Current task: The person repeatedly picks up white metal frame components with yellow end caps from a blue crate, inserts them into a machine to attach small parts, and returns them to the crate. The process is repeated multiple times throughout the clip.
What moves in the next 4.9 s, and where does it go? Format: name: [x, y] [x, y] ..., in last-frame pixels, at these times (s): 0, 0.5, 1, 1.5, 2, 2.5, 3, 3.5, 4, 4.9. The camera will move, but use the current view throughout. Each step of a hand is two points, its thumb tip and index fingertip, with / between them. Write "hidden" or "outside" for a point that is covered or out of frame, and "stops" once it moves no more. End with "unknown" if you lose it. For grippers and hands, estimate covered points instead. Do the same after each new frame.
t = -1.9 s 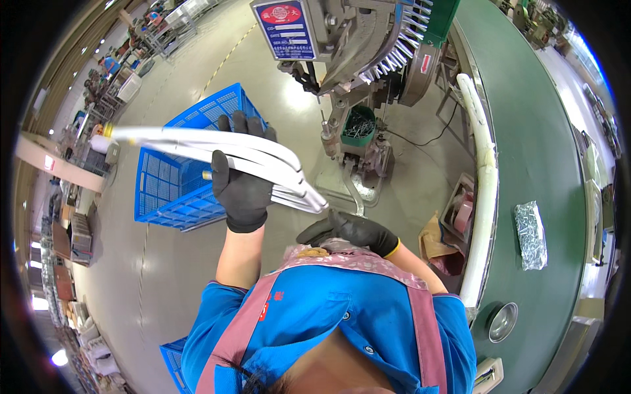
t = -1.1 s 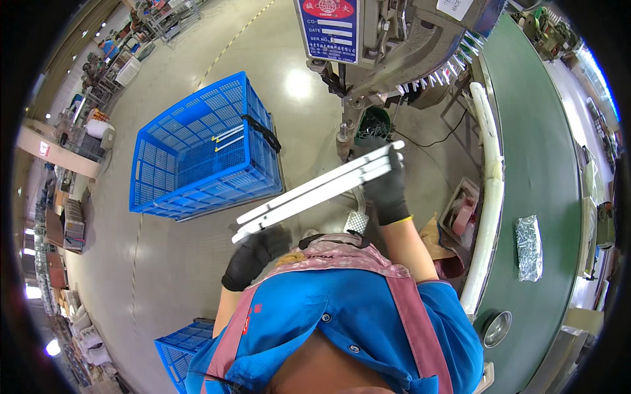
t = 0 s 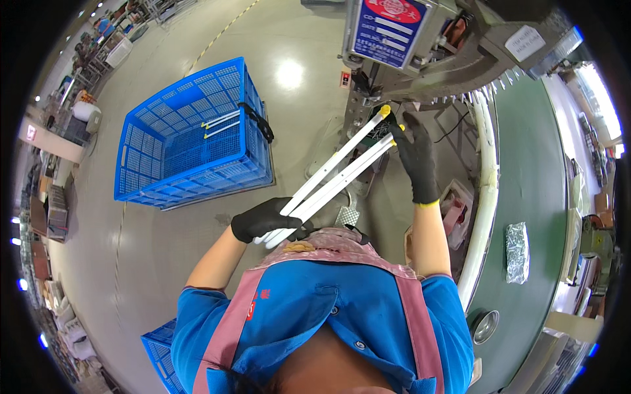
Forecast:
bundle of white U-shaped tubes with yellow caps: [325, 190] [310, 190] [308, 191] [311, 192] [316, 195] [318, 189] [318, 194] [311, 194] [309, 196] [304, 199]
left hand: [301, 225]/[310, 212] [280, 235]/[288, 223] [280, 231]/[285, 222] [282, 235]/[287, 227] [286, 237]/[293, 229] [290, 238]/[296, 228] [295, 240]/[299, 231] [293, 244]/[295, 235] [293, 245]/[296, 243] [290, 255]/[294, 241]
right hand: [392, 133]/[394, 124] [364, 117]/[367, 107] [359, 111]/[363, 108] [352, 118]/[352, 113] [358, 131]/[359, 127] [367, 130]/[368, 125] [365, 133]/[367, 127] [361, 115]/[360, 109] [355, 112]/[354, 109] [363, 155]/[361, 148]

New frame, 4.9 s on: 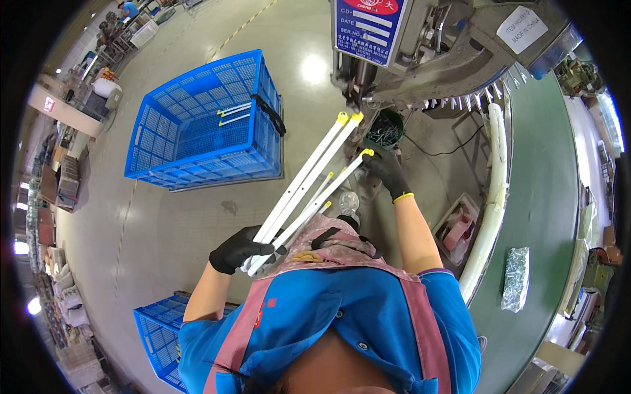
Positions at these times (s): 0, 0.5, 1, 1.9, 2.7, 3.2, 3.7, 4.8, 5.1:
bundle of white U-shaped tubes with yellow caps: [297, 196] [289, 190] [280, 195] [278, 190] [288, 194] [239, 204] [177, 273] outside outside
left hand: [273, 249]/[281, 236] [269, 248]/[275, 233] [269, 243]/[275, 231] [268, 248]/[270, 234] [270, 248]/[274, 232] [246, 247]/[247, 231] [198, 299]/[194, 276] outside outside
right hand: [364, 157]/[364, 150] [364, 120]/[366, 110] [356, 113]/[360, 102] [340, 111]/[344, 121] [372, 173]/[370, 180] [342, 195]/[343, 204] [292, 225]/[296, 229] [244, 353]/[248, 352] [227, 363]/[227, 353]

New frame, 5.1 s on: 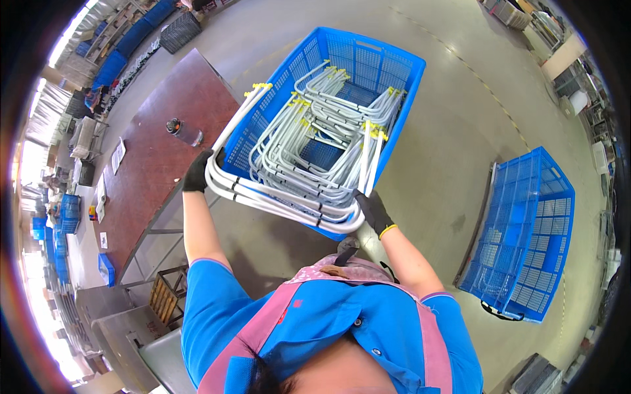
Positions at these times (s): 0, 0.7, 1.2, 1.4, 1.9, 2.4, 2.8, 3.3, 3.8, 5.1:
bundle of white U-shaped tubes with yellow caps: [519, 283] [519, 283] [519, 283] [519, 283] [519, 283] [487, 288] [481, 295] [486, 296] [536, 294] [538, 331]
left hand: [209, 153]/[218, 151] [372, 223]/[371, 220] [452, 261]/[448, 259] [478, 261]/[476, 260] [500, 279]/[498, 278] [468, 287]/[472, 277] [463, 298]/[461, 292] [464, 298]/[459, 296] [519, 298]/[517, 298] [507, 298]/[505, 298]
right hand: [354, 194]/[360, 193] [416, 288]/[415, 290] [459, 319]/[452, 320] [477, 321]/[470, 320] [512, 317]/[508, 325] [515, 322]/[514, 326] [514, 323]/[512, 328] [514, 321]/[513, 327] [511, 318]/[509, 327] [549, 378]/[564, 353]

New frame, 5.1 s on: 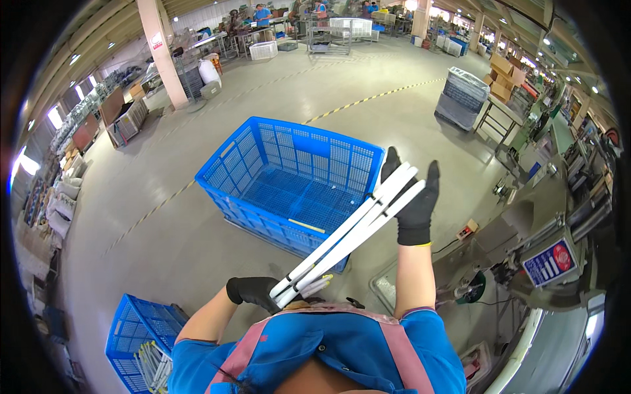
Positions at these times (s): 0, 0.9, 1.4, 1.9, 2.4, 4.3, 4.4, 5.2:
bundle of white U-shaped tubes with yellow caps: [343, 236] [294, 294] [371, 336] [409, 337] [407, 325] [412, 329] [413, 329] [405, 326]
left hand: [279, 317]/[293, 302] [277, 342]/[291, 324] [309, 375]/[318, 354] [357, 370]/[360, 354] [361, 352]/[362, 341] [372, 367]/[370, 357] [372, 367]/[370, 357] [378, 365]/[376, 359]
right hand: [435, 164]/[391, 151] [274, 356]/[269, 352] [429, 297]/[441, 285] [472, 292]/[475, 282] [470, 276]/[470, 272] [470, 285]/[471, 277] [471, 284]/[472, 277] [467, 267]/[466, 264]

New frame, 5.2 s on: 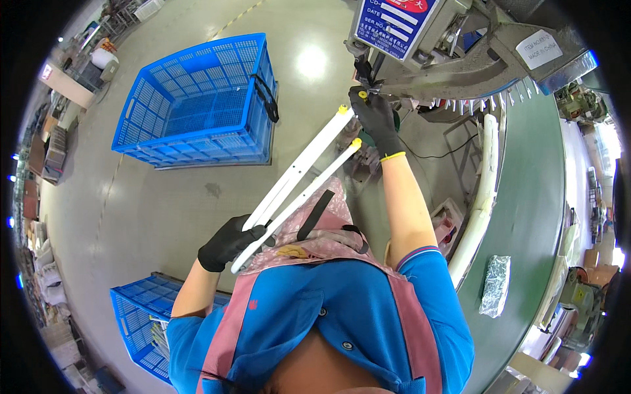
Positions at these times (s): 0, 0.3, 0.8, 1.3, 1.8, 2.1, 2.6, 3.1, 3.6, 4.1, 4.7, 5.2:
bundle of white U-shaped tubes with yellow caps: [296, 180] [295, 184] [297, 185] [295, 181] [289, 176] [290, 180] [284, 183] [263, 163] [289, 140] [320, 173] [347, 176] [317, 183]
left hand: [265, 229]/[271, 226] [264, 238]/[269, 230] [263, 239]/[271, 226] [268, 238]/[272, 223] [267, 236]/[272, 222] [264, 241]/[268, 227] [264, 243]/[268, 225] [255, 225]/[258, 201] [269, 132]/[279, 87] [185, 178]/[215, 148] [302, 203]/[310, 195] [269, 220]/[279, 210]
right hand: [354, 98]/[355, 97] [352, 106]/[351, 102] [361, 142]/[360, 138] [365, 109]/[368, 104] [356, 104]/[356, 98] [352, 110]/[356, 106] [366, 137]/[364, 136] [340, 172]/[330, 180] [342, 206]/[290, 203] [427, 183]/[401, 159] [272, 214]/[266, 206] [378, 156]/[384, 142]

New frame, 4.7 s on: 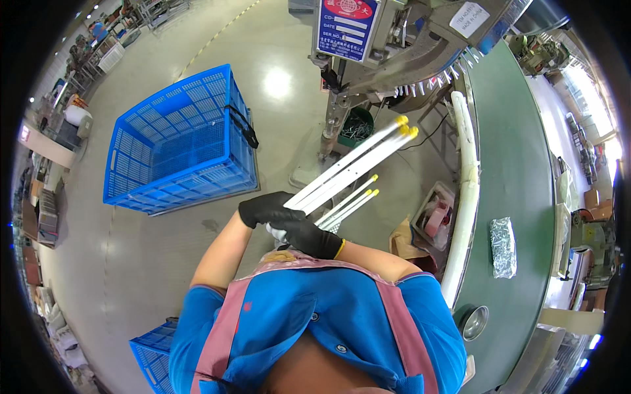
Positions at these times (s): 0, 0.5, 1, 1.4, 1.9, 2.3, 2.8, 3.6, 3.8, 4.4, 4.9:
bundle of white U-shaped tubes with yellow caps: [335, 179] [309, 191] [286, 184] [281, 177] [279, 189] [285, 193] stops
left hand: [300, 212]/[305, 204] [273, 235]/[280, 224] [246, 231]/[253, 222] [242, 221]/[250, 215] [241, 223]/[247, 221] [253, 232]/[259, 227] [261, 238]/[267, 228] [264, 238]/[269, 231] [266, 242]/[270, 233] [267, 240]/[270, 237] [270, 243]/[273, 238]
right hand: [274, 230]/[267, 224] [359, 154]/[362, 140] [340, 118]/[343, 110] [334, 112]/[337, 100] [331, 112]/[333, 113] [331, 125]/[333, 122] [339, 123]/[340, 123] [341, 121]/[342, 120] [339, 115]/[339, 109] [330, 108]/[330, 108] [331, 110]/[330, 107]

